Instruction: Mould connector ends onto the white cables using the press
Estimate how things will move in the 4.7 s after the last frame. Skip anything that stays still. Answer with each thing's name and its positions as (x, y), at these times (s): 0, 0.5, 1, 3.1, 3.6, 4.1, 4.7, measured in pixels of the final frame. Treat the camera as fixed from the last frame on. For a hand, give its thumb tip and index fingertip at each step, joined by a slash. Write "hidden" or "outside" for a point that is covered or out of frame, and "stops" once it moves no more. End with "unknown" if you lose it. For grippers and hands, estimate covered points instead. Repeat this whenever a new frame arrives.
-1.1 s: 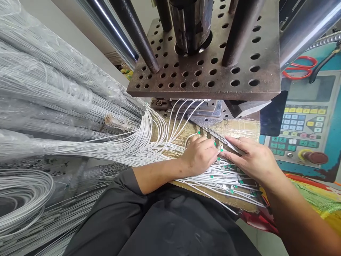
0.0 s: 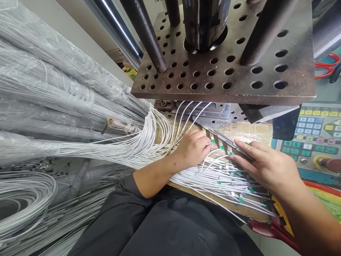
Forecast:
slotted metal jig bar: hidden hidden (198, 98) hidden (241, 117) (238, 128) (230, 128)
bunch of white cables with moulded ends: (185, 119) (185, 119) (182, 123) (170, 122) (146, 126) hidden hidden
bunch of white cables with green connectors: (209, 155) (208, 155) (203, 150) (203, 150) (203, 150) (203, 150) (208, 147)
left hand: (213, 145)/(208, 146) (209, 140)/(206, 138) (187, 109)/(181, 110) (190, 113)/(184, 121) (135, 109)/(135, 111) (187, 140)/(189, 139) (230, 161)/(228, 162)

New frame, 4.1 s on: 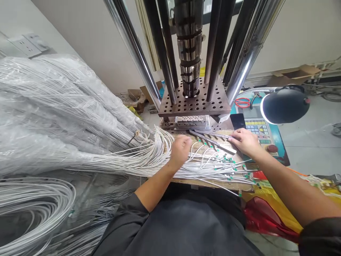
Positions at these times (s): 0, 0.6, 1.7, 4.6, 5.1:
bunch of white cables with green connectors: (201, 151) (203, 150) (203, 153) (186, 137) (187, 137)
left hand: (190, 139)/(191, 139) (217, 153)/(217, 156) (211, 146)/(208, 141) (188, 120)/(185, 123) (187, 123)/(187, 122)
right hand: (230, 138)/(230, 138) (223, 150)/(218, 144) (218, 150)/(215, 143) unknown

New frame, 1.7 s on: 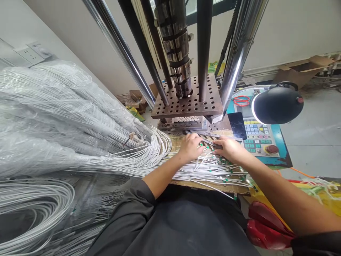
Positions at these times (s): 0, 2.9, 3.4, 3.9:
bunch of white cables with green connectors: (199, 154) (183, 137) stops
left hand: (206, 147)/(204, 142) (184, 121)/(182, 123) (183, 124)/(183, 122) (182, 124)/(186, 123)

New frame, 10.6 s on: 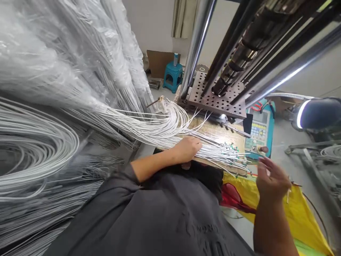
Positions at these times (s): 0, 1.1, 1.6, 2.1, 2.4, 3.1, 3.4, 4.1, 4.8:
white plastic sprue: hidden (255, 157) (255, 157) (265, 140) (262, 139) (250, 149) (253, 149) (279, 166) hidden
left hand: (196, 152)/(199, 153) (218, 152)/(214, 153) (223, 151)/(225, 150) (243, 150)/(232, 150) (245, 161)/(229, 160) (242, 165)/(227, 165) (242, 164)/(227, 164) (231, 145)/(226, 148) (246, 140)/(236, 141)
right hand: (258, 167)/(261, 160) (250, 170)/(253, 166) (252, 175)/(254, 171) (256, 170)/(255, 164) (275, 149)/(264, 146) (260, 149)/(262, 145) (261, 152)/(267, 147) (277, 163)/(290, 161) (284, 169)/(308, 169)

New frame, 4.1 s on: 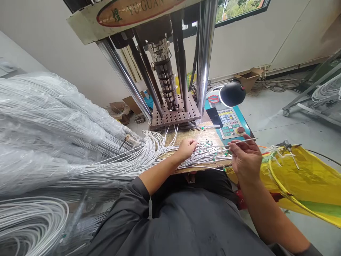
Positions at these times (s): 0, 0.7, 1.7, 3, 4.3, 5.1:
slotted metal jig bar: (207, 127) (207, 127) (207, 125) (202, 132) stops
left hand: (199, 143)/(197, 147) (201, 134)/(198, 139) (212, 134)/(206, 137) (204, 140)/(203, 142) (204, 136)/(202, 138) (200, 137)/(200, 140)
right hand: (230, 141)/(241, 133) (245, 141)/(262, 131) (212, 126)/(208, 121) (208, 137)/(201, 130) stops

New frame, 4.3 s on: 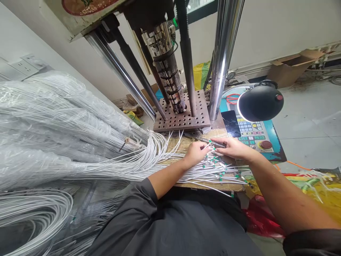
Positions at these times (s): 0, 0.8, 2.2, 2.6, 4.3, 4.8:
left hand: (211, 149)/(210, 151) (207, 149)/(207, 152) (206, 150)/(205, 155) (206, 148)/(206, 153) (206, 148)/(205, 154) (205, 145)/(205, 152)

